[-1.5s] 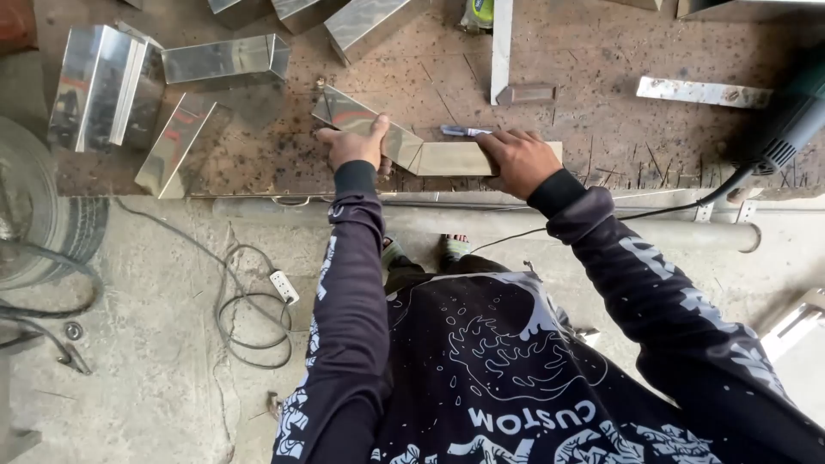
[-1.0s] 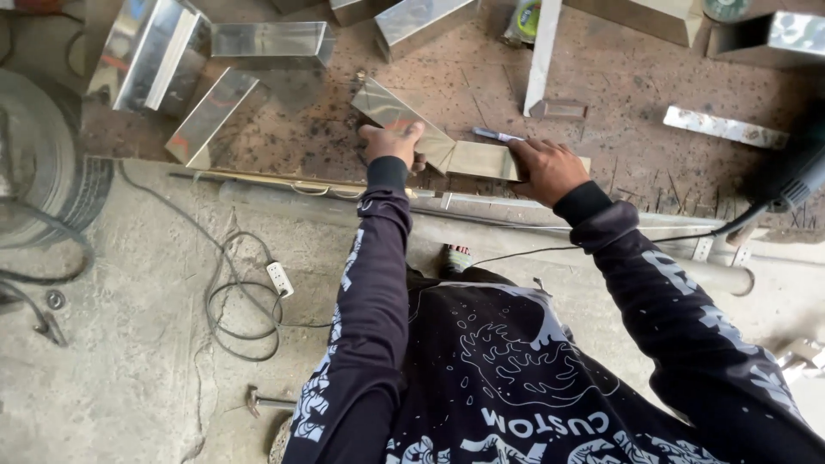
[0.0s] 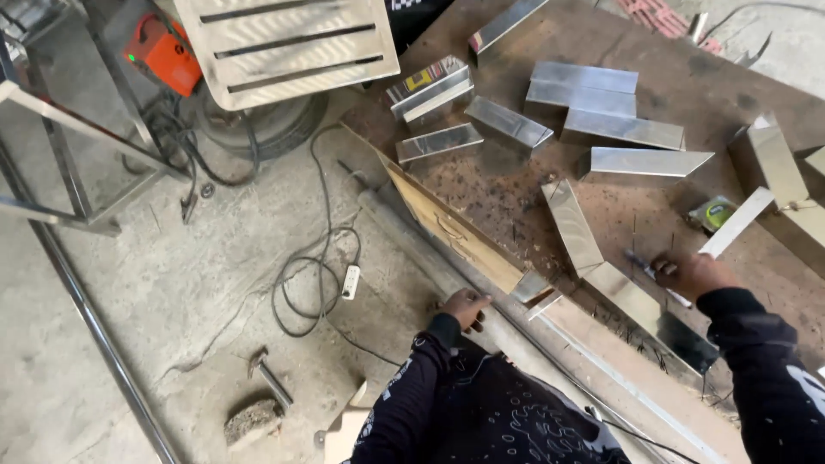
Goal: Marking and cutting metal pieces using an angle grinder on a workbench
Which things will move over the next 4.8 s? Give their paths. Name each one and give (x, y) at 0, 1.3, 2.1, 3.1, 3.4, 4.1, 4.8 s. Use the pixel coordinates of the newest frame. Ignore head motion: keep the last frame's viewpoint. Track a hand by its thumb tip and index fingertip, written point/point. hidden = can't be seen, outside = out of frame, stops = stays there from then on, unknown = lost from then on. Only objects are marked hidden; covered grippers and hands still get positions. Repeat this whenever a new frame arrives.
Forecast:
white marker pen: (659, 280) (641, 231) stops
slotted stainless steel rack: (290, 41) (290, 41) (290, 41) (290, 41) (290, 41) outside outside
left hand: (490, 296)/(483, 304) (474, 237)/(468, 233) (349, 160)/(318, 114) (359, 89)/(342, 35) (368, 80)/(342, 28) outside (268, 11)/(279, 19)
right hand: (658, 277)/(653, 269) (629, 335)/(659, 299) (634, 331)/(660, 295) (624, 327)/(660, 293) (629, 331)/(661, 294) (630, 332)/(661, 295) (621, 316)/(652, 272)

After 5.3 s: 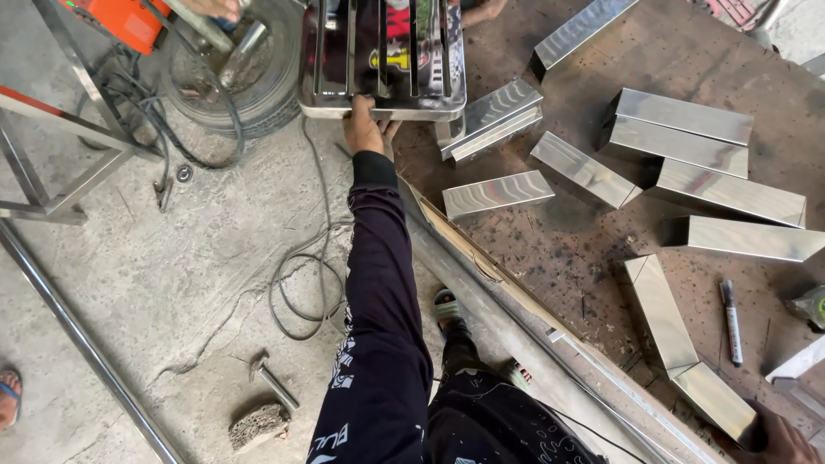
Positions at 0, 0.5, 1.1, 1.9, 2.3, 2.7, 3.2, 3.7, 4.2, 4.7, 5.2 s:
short mitered steel tube: (660, 313) (660, 313) (660, 313) (648, 299) (653, 302) (654, 306) (652, 304) (652, 304) (652, 304) (652, 304) (664, 312)
slotted stainless steel rack: (383, 52) (386, 51) (467, 63) stops
left hand: (369, 101)/(370, 100) (365, 100)/(369, 105) (641, 309)/(676, 269) (636, 319)/(669, 308) (642, 327)/(673, 313) (646, 331)/(672, 319) (556, 447)/(555, 418) (658, 366)/(618, 350) outside/(775, 429) (714, 427)/(769, 403) (704, 310)/(631, 261)
right hand: (714, 428)/(747, 396) (715, 427)/(749, 397) (709, 427)/(748, 388) (727, 431)/(753, 405) (722, 429)/(753, 400) (723, 431)/(755, 406) outside outside outside outside outside

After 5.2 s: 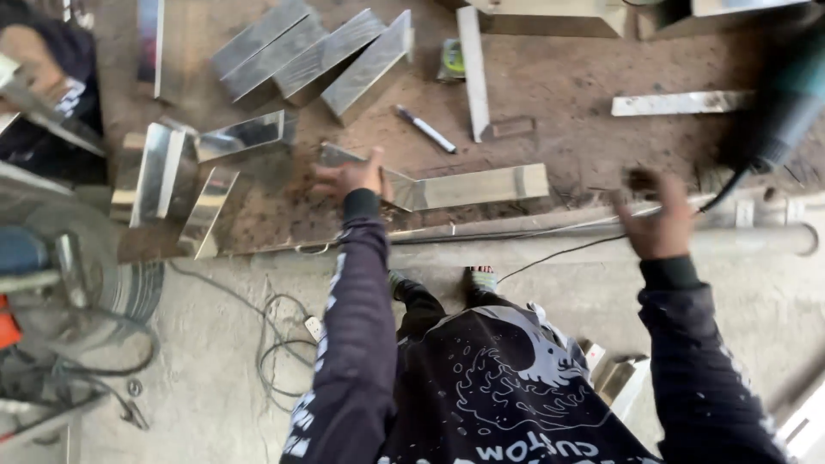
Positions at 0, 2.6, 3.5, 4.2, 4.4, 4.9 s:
short mitered steel tube: (367, 178) (423, 197) (423, 197) (423, 197) (423, 197) (444, 192)
teal angle grinder: (786, 101) hidden (353, 437) (514, 396) (566, 360) (596, 323)
left hand: (379, 152)/(312, 169) (540, 332)/(561, 280) outside/(350, 428) (464, 388)/(481, 296) (526, 348)/(530, 264) (432, 200)/(445, 168)
right hand: (616, 193)/(632, 172) (624, 248)/(551, 186) outside/(327, 363) (518, 374)/(541, 308) (586, 319)/(599, 273) (616, 306)/(605, 275)

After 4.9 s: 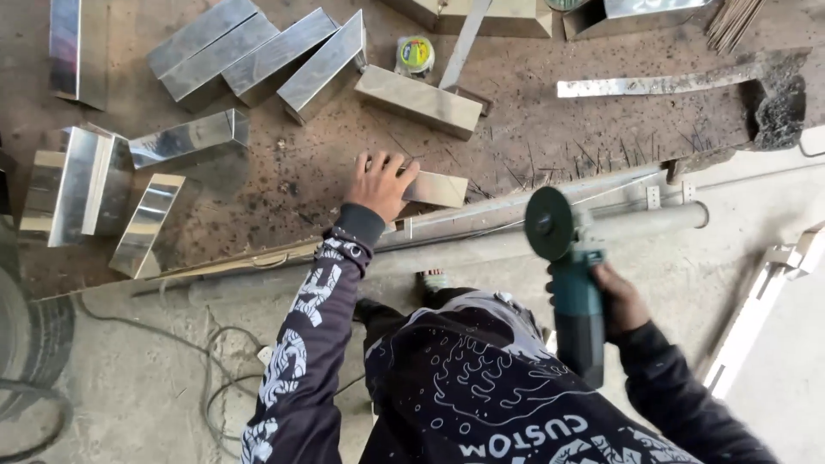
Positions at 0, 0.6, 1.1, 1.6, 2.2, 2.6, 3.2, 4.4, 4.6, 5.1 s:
short mitered steel tube: (415, 187) (433, 196) (432, 192) (431, 192) (434, 197) (436, 191) stops
teal angle grinder: (575, 286) (574, 264) (557, 253) (557, 251) (574, 250) (571, 255) (562, 255) (559, 247) (557, 243) (560, 250)
left hand: (402, 198)/(414, 164) (423, 211)/(430, 179) (421, 195)/(426, 182) (421, 195)/(427, 183) (416, 221)/(431, 162) (416, 191)/(438, 175) (423, 178)/(433, 178) (429, 179)/(433, 181) stops
right hand: (590, 268)/(574, 245) (553, 273)/(548, 223) (525, 262)/(524, 230) (526, 263)/(523, 228) (573, 237)/(551, 230) (553, 279)/(564, 229) (552, 264)/(555, 245) (547, 256)/(548, 238) (546, 253)/(550, 236) (548, 260)/(547, 238)

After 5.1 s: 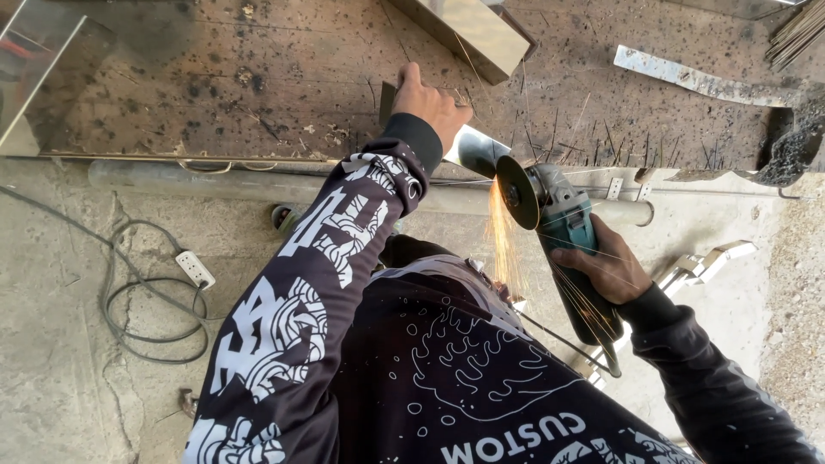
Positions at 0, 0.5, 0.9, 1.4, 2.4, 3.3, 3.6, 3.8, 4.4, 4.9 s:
teal angle grinder: (570, 245) (571, 232) (571, 226) (569, 213) (570, 224) (568, 227) (565, 206) (565, 203) (563, 233) (568, 209)
right hand: (557, 255)/(556, 225) (556, 239)/(560, 212) (556, 234)/(561, 211) (555, 222)/(561, 198) (560, 232)/(561, 210) (557, 237)/(560, 217) (555, 216)/(560, 196) (552, 213)/(556, 189) (553, 241)/(558, 222) (555, 220)/(560, 198)

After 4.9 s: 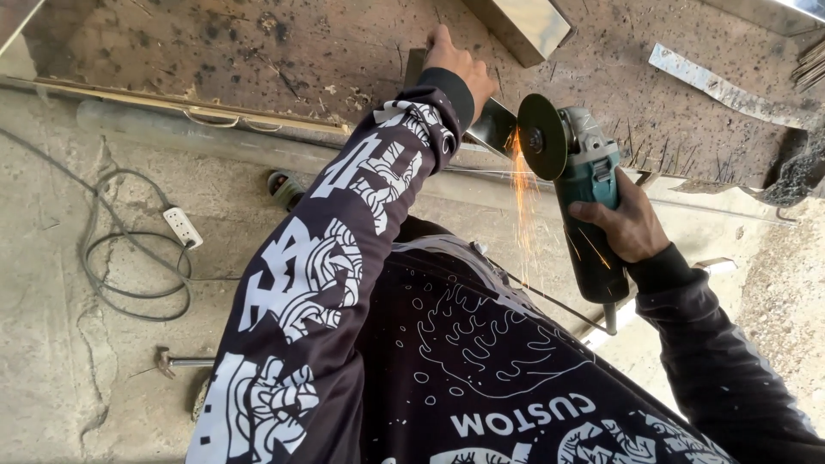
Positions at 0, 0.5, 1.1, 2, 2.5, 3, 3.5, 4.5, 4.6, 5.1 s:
short mitered steel tube: (469, 110) (471, 111) (469, 113) (481, 91) (474, 99) (486, 122) stops
teal angle grinder: (588, 200) (585, 215) (585, 207) (617, 202) (589, 233) (575, 233) (571, 234) (573, 227) (575, 228) (570, 233)
left hand: (469, 94)/(475, 96) (471, 98)/(475, 92) (468, 97)/(473, 96) (448, 93)/(471, 65) (447, 133)/(454, 77) (458, 128)/(474, 101) (459, 124)/(473, 102) (452, 126)/(470, 103) (455, 126)/(469, 104) (460, 125)/(470, 105)
right hand: (574, 209)/(581, 189) (571, 223)/(576, 203) (570, 213)/(578, 188) (613, 223)/(599, 205) (583, 236)/(582, 218) (566, 237)/(571, 221) (561, 237)/(567, 220) (563, 229)/(565, 211) (565, 232)/(568, 215) (559, 235)/(563, 217)

